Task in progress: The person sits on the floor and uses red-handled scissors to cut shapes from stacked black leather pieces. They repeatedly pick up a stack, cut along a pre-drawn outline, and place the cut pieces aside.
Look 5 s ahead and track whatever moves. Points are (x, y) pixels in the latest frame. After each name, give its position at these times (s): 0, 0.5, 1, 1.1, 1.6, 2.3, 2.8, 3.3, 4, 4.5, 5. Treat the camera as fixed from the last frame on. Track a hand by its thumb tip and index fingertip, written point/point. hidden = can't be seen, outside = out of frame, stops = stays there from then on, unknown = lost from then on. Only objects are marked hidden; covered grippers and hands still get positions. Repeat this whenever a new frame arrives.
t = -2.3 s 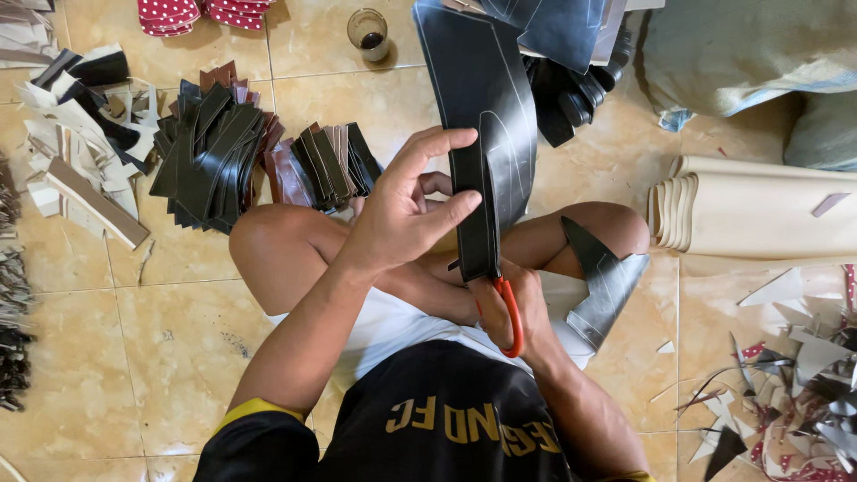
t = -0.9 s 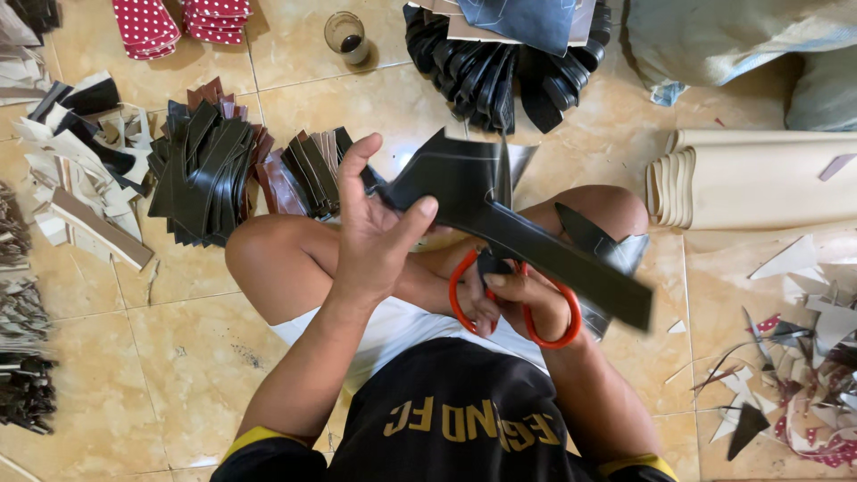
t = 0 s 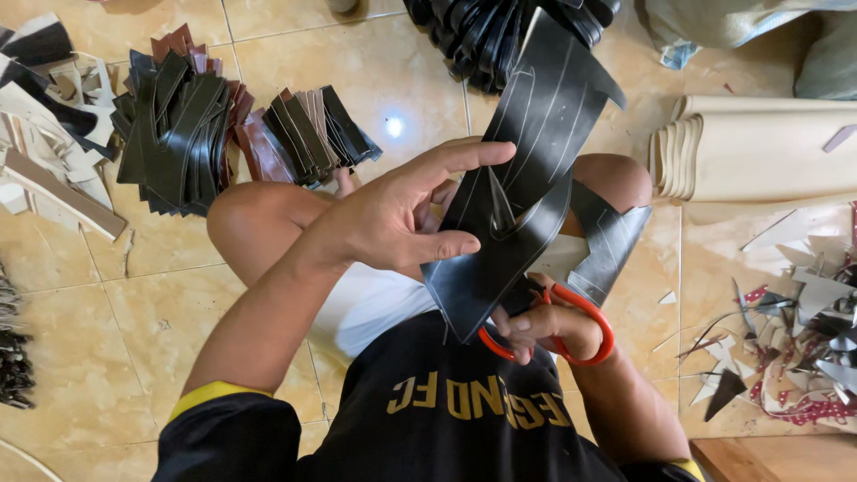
red-handled scissors: (529, 295) (537, 303) (525, 266) (523, 200) (502, 196) (562, 290) (614, 348) (577, 305) (526, 279) (529, 290) (530, 291)
black leather piece with U-shaped notch: (512, 194) (521, 171) (518, 174) (522, 185) (505, 199) (459, 305) (515, 299) (448, 156) (471, 121) (490, 123) (493, 134)
left hand: (475, 248)/(506, 152) (483, 250)/(491, 141) (484, 201)/(480, 112) (488, 206)/(485, 117) (485, 184)/(484, 116) (483, 238)/(525, 221) (532, 251)/(570, 220) (468, 180)/(464, 141) (502, 223)/(512, 163) (517, 225)/(516, 192) (470, 193)/(463, 184)
right hand: (524, 326)/(507, 327) (493, 296)/(486, 279) (490, 264)/(486, 268) (491, 238)/(483, 237) (483, 243)/(477, 237) (536, 305)/(535, 290) (592, 345)/(582, 366) (554, 301)/(551, 309) (498, 274)/(506, 267) (498, 271)/(501, 273) (502, 277)/(500, 289)

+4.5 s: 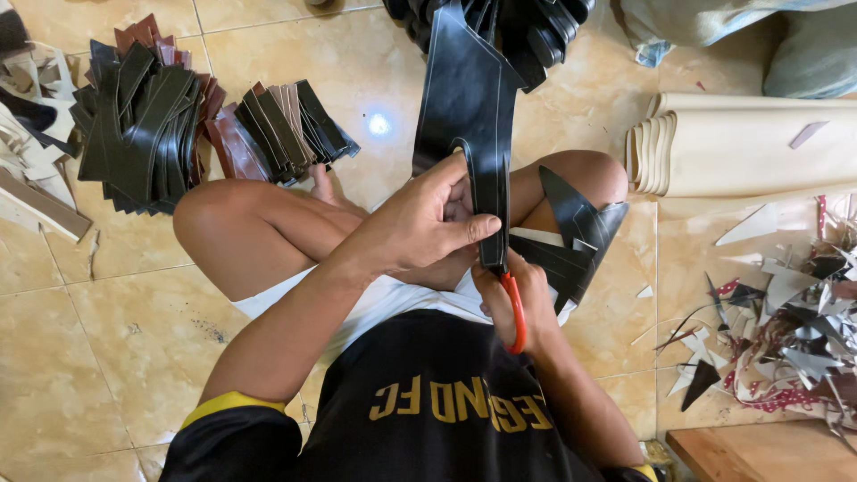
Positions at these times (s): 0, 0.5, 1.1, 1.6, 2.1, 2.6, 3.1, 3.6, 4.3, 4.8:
red-handled scissors: (510, 288) (511, 289) (506, 286) (498, 286) (492, 284) (498, 288) (497, 267) (500, 276) stops
black leather piece with U-shaped notch: (466, 120) (470, 131) (457, 167) (453, 176) (450, 192) (445, 188) (460, 211) (435, 230) (437, 240) (406, 145)
left hand: (497, 224)/(494, 191) (448, 192)/(442, 183) (466, 199)/(460, 161) (468, 211)/(464, 157) (460, 224)/(461, 170) (454, 215)/(453, 162) (468, 239)/(469, 188) (439, 247)/(455, 215) (441, 257)/(459, 226) (410, 188)/(409, 129)
right hand: (479, 269)/(482, 272) (483, 275)/(481, 287) (473, 281)/(475, 279) (466, 281)/(463, 279) (463, 286)/(462, 284) (464, 292)/(463, 287) (469, 266)/(473, 269) (472, 282)/(472, 257) (469, 278)/(478, 285) (476, 281)/(479, 281)

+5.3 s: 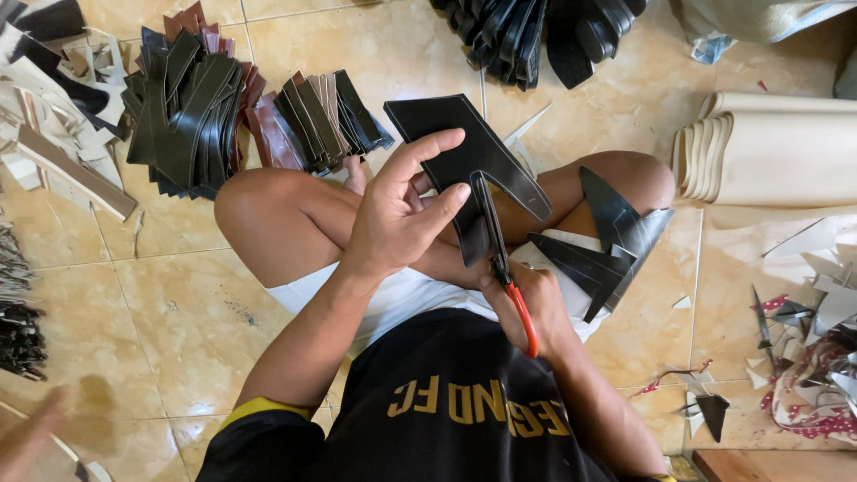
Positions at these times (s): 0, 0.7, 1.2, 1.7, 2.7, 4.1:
red-handled scissors: (506, 274) (512, 279) (515, 273) (516, 301) (628, 285) (529, 266)
black leather piece with U-shaped notch: (458, 154) (466, 159) (437, 156) (115, 104) hidden hidden
narrow black leather strip: (584, 266) (584, 266) (584, 266) (584, 266) (560, 257) (510, 126)
left hand: (465, 193)/(459, 134) (460, 199)/(460, 144) (432, 184)/(428, 127) (119, 130)/(89, 124) (540, 265)/(546, 233) (509, 186)/(512, 131)
right hand: (488, 280)/(498, 287) (494, 290)/(504, 292) (501, 283)/(519, 295) (498, 307)/(507, 316) (595, 275)/(614, 279) (494, 252)/(503, 225)

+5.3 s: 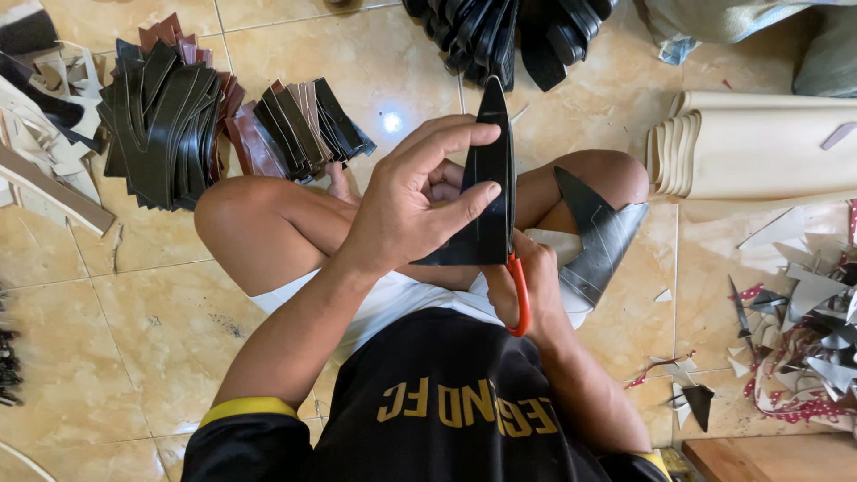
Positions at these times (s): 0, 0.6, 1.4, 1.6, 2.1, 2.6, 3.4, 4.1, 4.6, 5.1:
red-handled scissors: (514, 265) (549, 273) (510, 268) (494, 265) (508, 260) (505, 262) (506, 254) (566, 270) (635, 276) (619, 271)
narrow black leather strip: (482, 194) (455, 260) (398, 116) (436, 125) (480, 120) (473, 145) (408, 175) (256, 108) hidden hidden
left hand: (492, 191)/(495, 135) (459, 266)/(495, 232) (400, 153)/(377, 127) (445, 188)/(438, 147) (477, 205)/(477, 151) (475, 171)/(465, 106) (415, 185)/(392, 118) (285, 137)/(264, 102) (573, 256)/(568, 201) (581, 241)/(565, 192)
right hand: (489, 254)/(495, 258) (524, 289)/(532, 275) (492, 272)/(498, 275) (475, 273)/(476, 264) (479, 260)/(491, 249) (480, 258)/(489, 262) (488, 259)/(493, 275) (546, 262)/(555, 277) (620, 269)/(614, 270) (607, 261)/(592, 268)

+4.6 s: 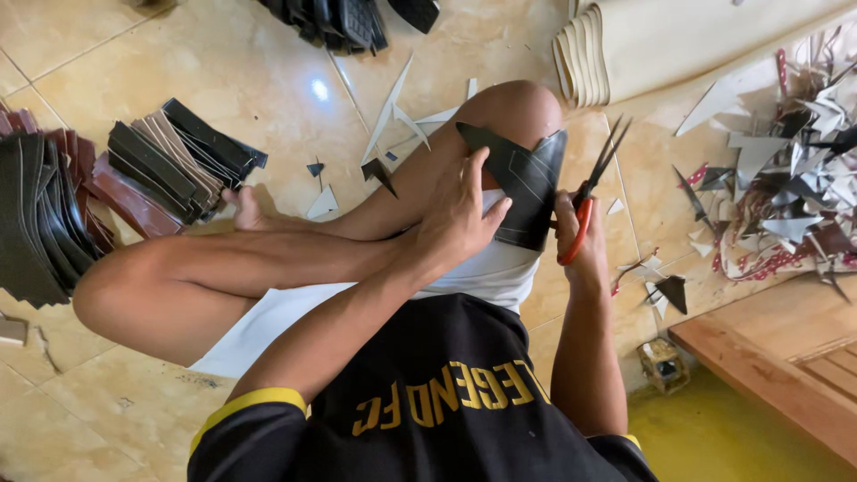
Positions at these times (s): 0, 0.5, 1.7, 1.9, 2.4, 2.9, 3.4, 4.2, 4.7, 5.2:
red-handled scissors: (585, 197) (569, 197) (564, 267) (532, 315) (505, 278) (512, 272) (516, 298) (519, 309) (516, 286) (507, 265)
wide black leather sheet with outlines: (522, 177) (517, 176) (509, 165) (495, 117) (483, 125) (500, 143) (507, 184) (490, 209) (492, 218) (478, 221)
left hand: (506, 203)/(482, 149) (510, 185)/(479, 140) (490, 200)/(489, 163) (491, 183)/(491, 139) (478, 185)/(476, 143) (497, 213)/(501, 176) (475, 201)/(477, 172) (487, 243)/(491, 217) (482, 238)/(482, 212) (475, 227)/(464, 179)
right hand: (566, 195)/(564, 197) (553, 192)/(543, 203) (530, 267)/(528, 267) (512, 313)/(510, 298) (485, 284)/(489, 273) (490, 280)/(498, 283) (504, 302)/(517, 317) (497, 310)/(499, 326) (492, 287)/(483, 282) (494, 266)/(488, 269)

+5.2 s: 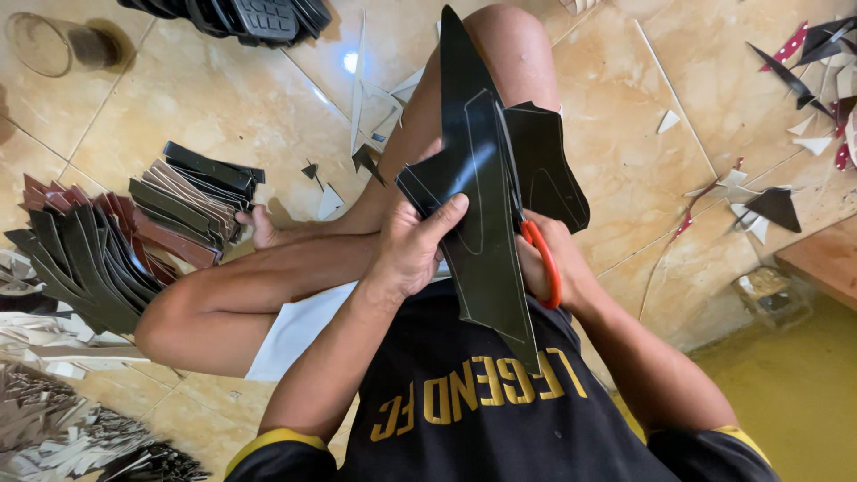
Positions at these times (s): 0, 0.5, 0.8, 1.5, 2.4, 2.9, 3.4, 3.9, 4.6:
red-handled scissors: (525, 225) (519, 197) (546, 230) (519, 247) (521, 188) (459, 235) (432, 223) (440, 235) (441, 228)
wide black leather sheet with outlines: (471, 187) (452, 177) (358, 212) (357, 254) (353, 131) (272, 157) (241, 121) (265, 143) (247, 136)
left hand: (463, 197)/(446, 143) (445, 195)/(431, 134) (352, 200)/(375, 137) (332, 246)/(364, 196) (419, 162)/(360, 132) (305, 197)/(236, 140) (326, 225)/(239, 151) (289, 201)/(209, 129) (295, 204)/(221, 129)
right hand: (506, 230)/(506, 232) (500, 203)/(503, 232) (528, 256)/(532, 265) (508, 266)/(526, 269) (501, 205)/(511, 223) (438, 262)/(445, 249) (397, 244)/(414, 221) (411, 247)/(438, 248) (417, 245)/(434, 241)

